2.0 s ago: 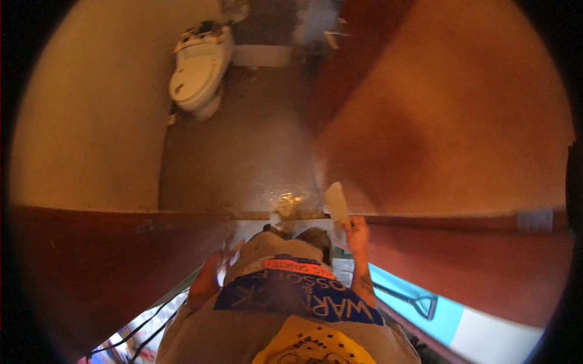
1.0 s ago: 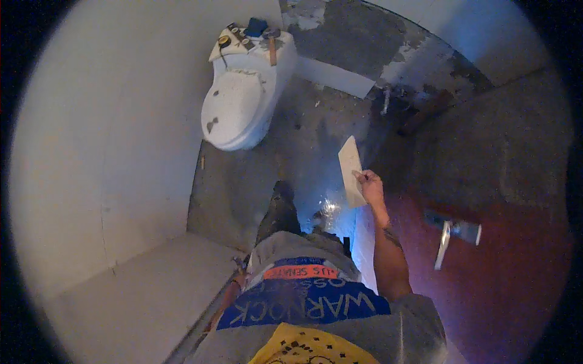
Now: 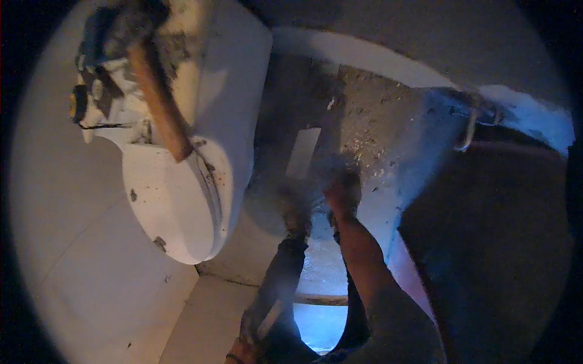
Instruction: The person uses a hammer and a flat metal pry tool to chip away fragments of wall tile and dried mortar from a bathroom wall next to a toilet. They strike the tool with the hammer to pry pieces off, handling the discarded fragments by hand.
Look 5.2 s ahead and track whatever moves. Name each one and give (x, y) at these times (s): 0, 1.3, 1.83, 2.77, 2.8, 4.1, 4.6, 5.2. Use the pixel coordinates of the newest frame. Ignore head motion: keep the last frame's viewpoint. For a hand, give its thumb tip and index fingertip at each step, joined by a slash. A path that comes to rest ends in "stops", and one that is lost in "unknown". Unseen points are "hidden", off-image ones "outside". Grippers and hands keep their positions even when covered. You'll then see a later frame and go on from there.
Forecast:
claw hammer with wooden handle: (248, 335) (520, 333) (548, 207) (419, 56) (423, 55) outside outside outside
white stick-shaped pry tool: (270, 320) (313, 159) (287, 75) outside outside outside outside outside
left hand: (262, 332)/(251, 316) (314, 203)/(296, 181) (304, 124)/(279, 103) (314, 21)/(293, 9) (319, 17)/(297, 3) outside outside outside
right hand: (324, 185)/(329, 181) outside/(478, 355) (503, 296)/(516, 262) (401, 91)/(401, 86) (401, 87)/(403, 80) outside outside/(357, 6) (423, 19)/(408, 30)

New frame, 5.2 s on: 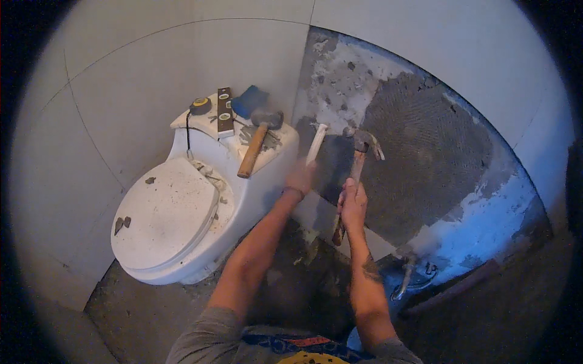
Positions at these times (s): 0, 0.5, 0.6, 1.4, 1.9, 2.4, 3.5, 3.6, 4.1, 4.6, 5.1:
claw hammer with wooden handle: (358, 167) (343, 154) (353, 156) (348, 157) (341, 153) (326, 159) (338, 148) (346, 160) (321, 155) (353, 198) (347, 154)
white stick-shaped pry tool: (315, 147) (314, 144) (307, 146) (309, 144) (306, 147) (301, 144) (293, 145) (302, 144) (290, 148) (315, 160) (322, 151)
left hand: (313, 160)/(308, 163) (313, 157)/(310, 163) (306, 157)/(303, 163) (309, 155)/(305, 160) (307, 151)/(304, 160) (302, 149)/(298, 159) (294, 151)/(290, 161) (303, 153)/(298, 159) (297, 150)/(289, 157) (314, 173)/(308, 171) (323, 168)/(320, 163)
right hand: (351, 177)/(345, 187) (337, 164)/(338, 170) (338, 167)/(334, 174) (342, 165)/(339, 165) (336, 165)/(338, 162) (322, 161)/(324, 166) (329, 158)/(326, 160) (331, 167)/(331, 163) (320, 163)/(321, 165) (343, 210)/(340, 216) (353, 162)/(356, 163)

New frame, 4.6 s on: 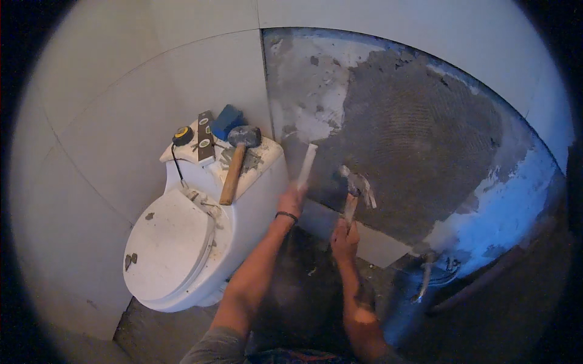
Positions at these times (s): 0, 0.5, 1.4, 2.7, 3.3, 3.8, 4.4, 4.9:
claw hammer with wooden handle: (352, 203) (334, 158) (345, 154) (349, 220) (327, 253) (324, 233) (325, 233) (330, 231)
white stick-shaped pry tool: (306, 168) (312, 156) (301, 156) (315, 163) (310, 215) (271, 260) (271, 260) (275, 258)
left hand: (306, 183)/(301, 181) (316, 175)/(312, 169) (303, 169)/(301, 170) (313, 175)/(305, 178) (306, 229)/(298, 224) (274, 278)/(263, 273) (273, 275)/(264, 274) (277, 275)/(268, 271)
right hand: (342, 218)/(341, 225) (340, 166)/(346, 165) (330, 166)/(334, 168) (332, 232)/(342, 226) (309, 242)/(310, 236) (320, 228)/(318, 238) (323, 226)/(323, 237) (327, 227)/(326, 233)

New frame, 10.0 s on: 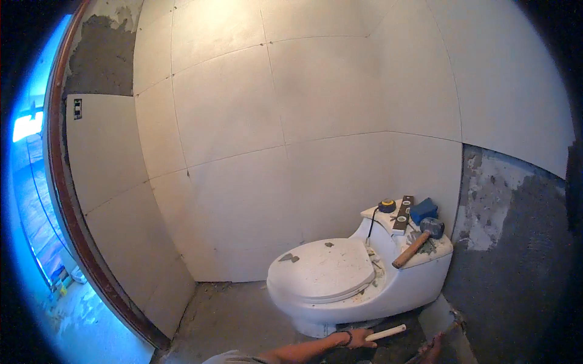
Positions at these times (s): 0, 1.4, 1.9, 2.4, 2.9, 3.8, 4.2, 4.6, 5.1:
claw hammer with wooden handle: (442, 336) (439, 336) (444, 339) (441, 334) (442, 338) (485, 341) (494, 236) (485, 205) (493, 228)
white stick-shaped pry tool: (384, 334) (384, 336) (387, 336) (383, 335) (385, 337) (474, 270) (462, 255) stops
left hand: (375, 343)/(369, 337) (373, 345)/(369, 338) (377, 347)/(372, 339) (374, 346)/(367, 339) (375, 346)/(369, 340) (464, 284)/(463, 283) (460, 259)/(459, 272) (459, 254)/(457, 268) (463, 252)/(460, 266)
right hand: (440, 333)/(432, 339) (439, 332)/(433, 338) (441, 335)/(435, 336) (441, 331)/(432, 336) (439, 336)/(431, 339) (466, 348)/(468, 351) (492, 261)/(504, 254) (486, 224)/(499, 224) (497, 241)/(507, 239)

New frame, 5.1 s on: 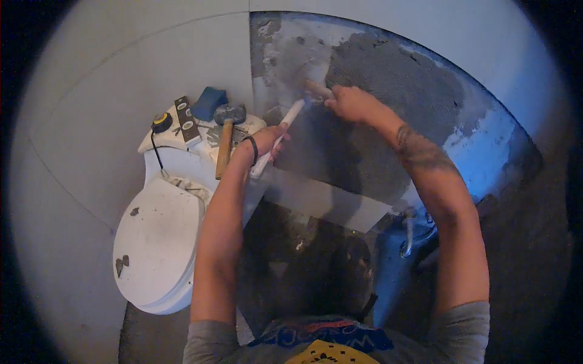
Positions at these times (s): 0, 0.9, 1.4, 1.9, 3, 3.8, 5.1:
claw hammer with wooden handle: (316, 89) (327, 93) (330, 83) (331, 93) (352, 162) (349, 161) (317, 142)
white stick-shaped pry tool: (282, 127) (284, 129) (274, 135) (279, 131) (286, 144) (293, 142) (290, 140)
left hand: (286, 123)/(288, 138) (290, 122)/(287, 139) (274, 133)/(277, 146) (283, 128)/(278, 145) (286, 156)/(282, 159) (292, 154)/(283, 157) (296, 154)/(286, 159)
right hand: (328, 99)/(337, 94) (332, 103)/(341, 98) (333, 102)/(341, 101) (333, 107)/(340, 105) (348, 180)/(348, 184) (331, 166)/(328, 171) (314, 153)/(320, 156)

